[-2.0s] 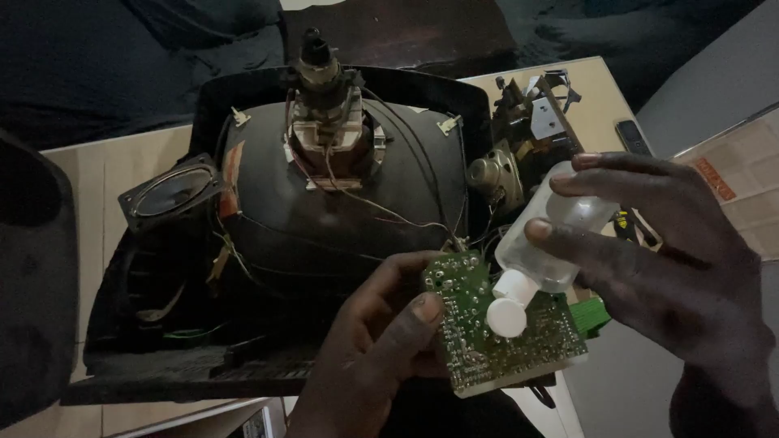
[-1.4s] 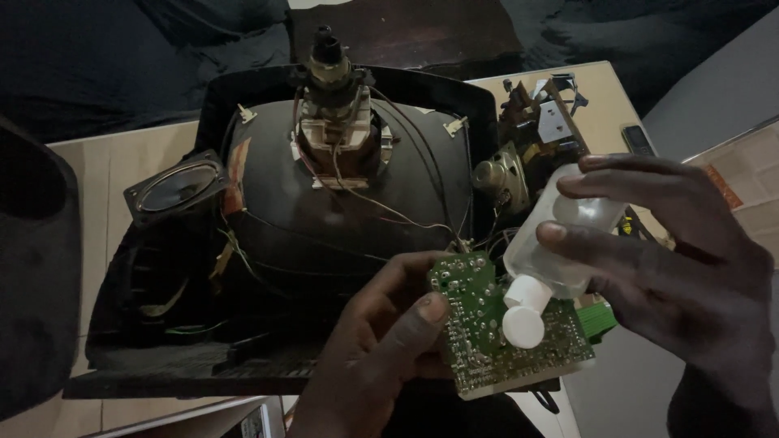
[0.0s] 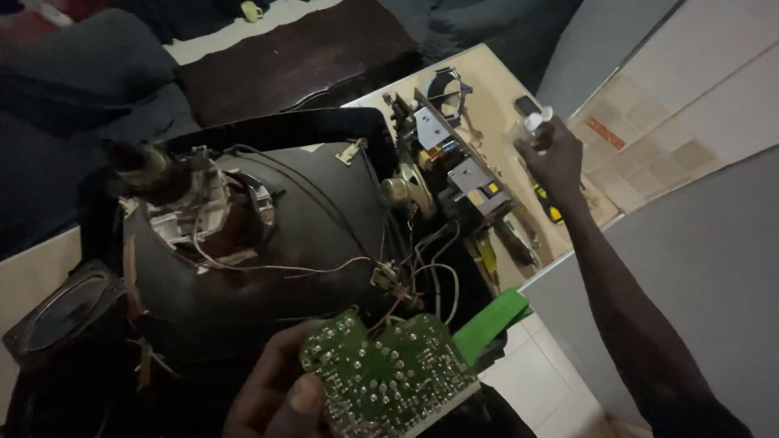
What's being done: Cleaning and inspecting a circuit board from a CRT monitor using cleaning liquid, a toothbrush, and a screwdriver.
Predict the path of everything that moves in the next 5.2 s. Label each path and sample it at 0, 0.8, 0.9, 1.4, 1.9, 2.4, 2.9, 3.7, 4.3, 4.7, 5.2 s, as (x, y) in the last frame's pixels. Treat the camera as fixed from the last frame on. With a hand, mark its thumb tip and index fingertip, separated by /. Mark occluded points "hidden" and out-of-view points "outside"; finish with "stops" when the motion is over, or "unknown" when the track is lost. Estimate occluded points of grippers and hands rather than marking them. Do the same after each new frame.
green circuit board: (387, 377) (398, 372) (399, 371) (390, 379) (396, 373) (380, 374) (386, 364) (380, 367) (368, 357) (368, 359) (367, 371)
clear plastic bottle with white flip cap: (533, 136) (502, 163) stops
white toothbrush: (521, 241) (510, 225) (512, 225) (535, 202) (621, 264) (499, 347) (466, 377) (525, 342) (453, 425) (489, 415) (465, 355)
left hand: (310, 373)/(330, 328) (321, 372)/(345, 325) (323, 368)/(348, 326) (309, 372)/(349, 326) (308, 359)/(352, 306) (315, 368)/(350, 311) (317, 365)/(347, 309) (311, 365)/(342, 310) (302, 368)/(327, 311) (306, 374)/(333, 313) (310, 382)/(329, 320)
right hand: (515, 141)/(531, 124) (510, 218)/(508, 212) (508, 223)/(508, 217) (537, 205)/(549, 202) (632, 305)/(642, 287) (552, 368)/(524, 359) (528, 412)/(506, 392) (592, 348)/(573, 335) (519, 407)/(511, 411) outside (489, 398)/(489, 377)

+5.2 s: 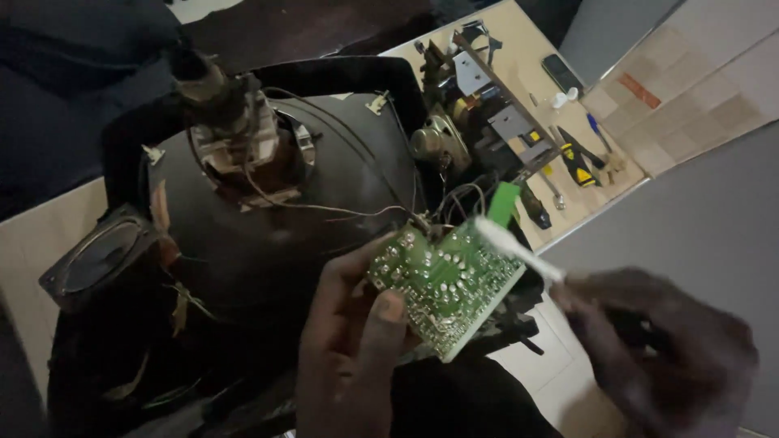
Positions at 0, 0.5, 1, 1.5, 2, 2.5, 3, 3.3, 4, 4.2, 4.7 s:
white toothbrush: (548, 273) (522, 304) (521, 346) (502, 342) (494, 287) (484, 272) (510, 229) (504, 246) (488, 285) (519, 249) (490, 304)
right hand: (560, 323)/(560, 302) (578, 347)/(548, 336) (554, 343)/(558, 357) (556, 401)/(524, 338) (524, 301)/(516, 276) (517, 350)/(481, 312) (532, 297)/(531, 269) unknown

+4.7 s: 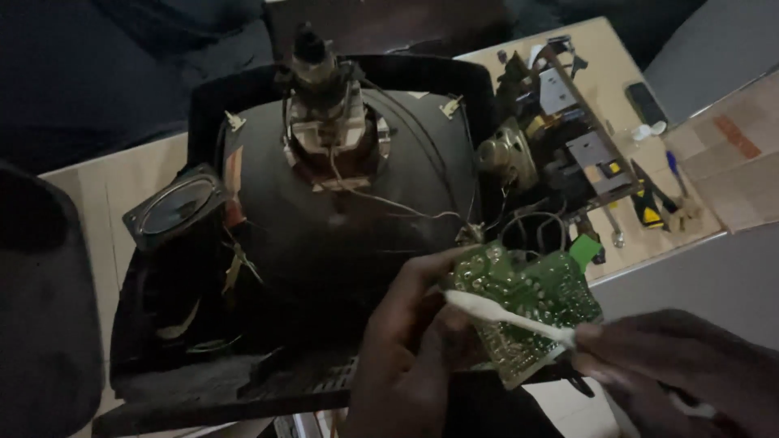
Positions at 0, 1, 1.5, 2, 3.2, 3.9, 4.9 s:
white toothbrush: (548, 331) (605, 319) (601, 363) (664, 414) (604, 341) (646, 334) (660, 312)
left hand: (464, 304)/(481, 258) (464, 305)/(479, 256) (464, 302)/(473, 255) (453, 299)/(467, 256) (472, 310)/(481, 255) (473, 313)/(480, 255) (481, 319)/(488, 261)
right hand: (638, 390)/(589, 336) (658, 386)/(616, 351) outside/(616, 387) (692, 414)/outside (668, 326)/(635, 331) (688, 350)/(645, 321) unknown

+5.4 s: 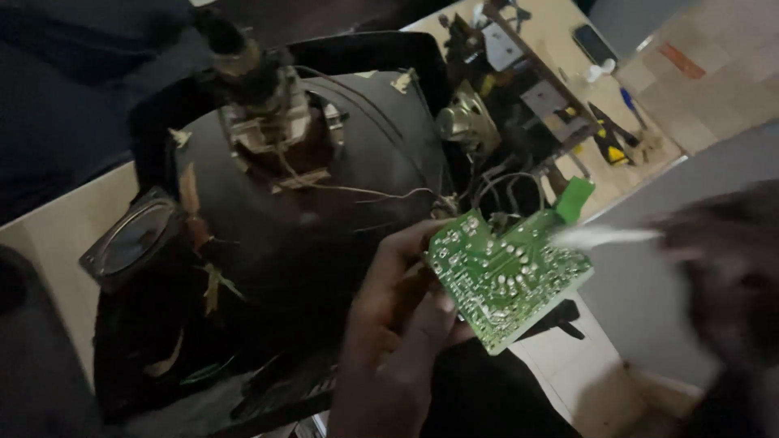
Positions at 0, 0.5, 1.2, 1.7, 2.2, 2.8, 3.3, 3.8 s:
white toothbrush: (633, 236) (644, 219) (643, 234) (559, 230) (579, 193) (550, 306) (545, 328) (554, 335)
left hand: (450, 287)/(457, 231) (454, 289)/(459, 235) (458, 295)/(471, 234) (455, 307)/(477, 239) (459, 307)/(475, 244) (447, 291)/(463, 241) (452, 286)/(456, 234) (452, 273)/(448, 229)
right hand: (698, 252)/(666, 256) (686, 234)/(668, 220) (683, 237)/(660, 228) (604, 248)/(584, 265) (646, 227)/(627, 214) (591, 311)/(561, 302) (622, 332)/(598, 305) (626, 326)/(577, 305)

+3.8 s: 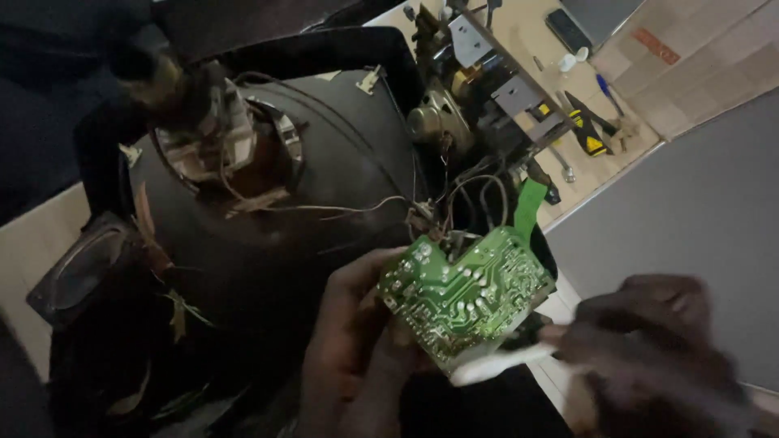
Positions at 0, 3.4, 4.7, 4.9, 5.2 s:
green circuit board: (466, 298) (425, 301) (452, 307) (439, 313) (445, 317)
white toothbrush: (529, 354) (552, 231) (537, 195) stops
long thin screwdriver: hidden (566, 114) (643, 338) (635, 348) (631, 352)
left hand: (407, 315)/(409, 256) (383, 307)/(367, 257) (376, 315)/(406, 263) (427, 321)/(405, 261) (438, 322)/(418, 267)
right hand: (603, 344)/(554, 321) (565, 250)/(567, 241) (540, 315)/(556, 311) (531, 325)/(538, 315) (512, 324)/(525, 308)

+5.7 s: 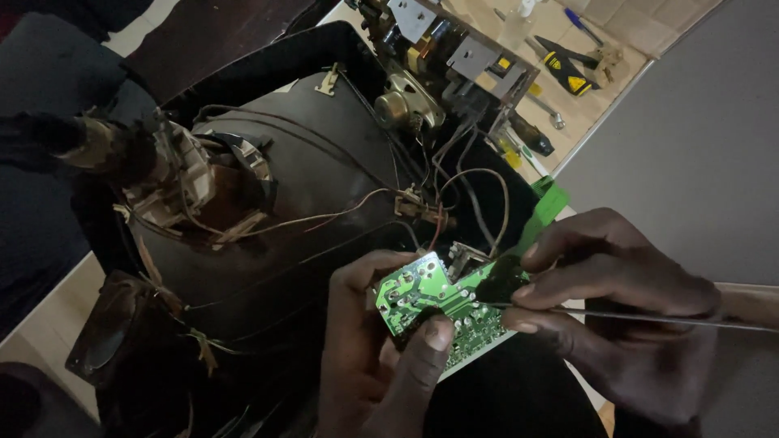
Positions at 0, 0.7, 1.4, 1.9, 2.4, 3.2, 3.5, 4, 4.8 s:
long thin screwdriver: (645, 318) (638, 314) (634, 307) (629, 308) (631, 312) (626, 310) (629, 312) (628, 312) (618, 306)

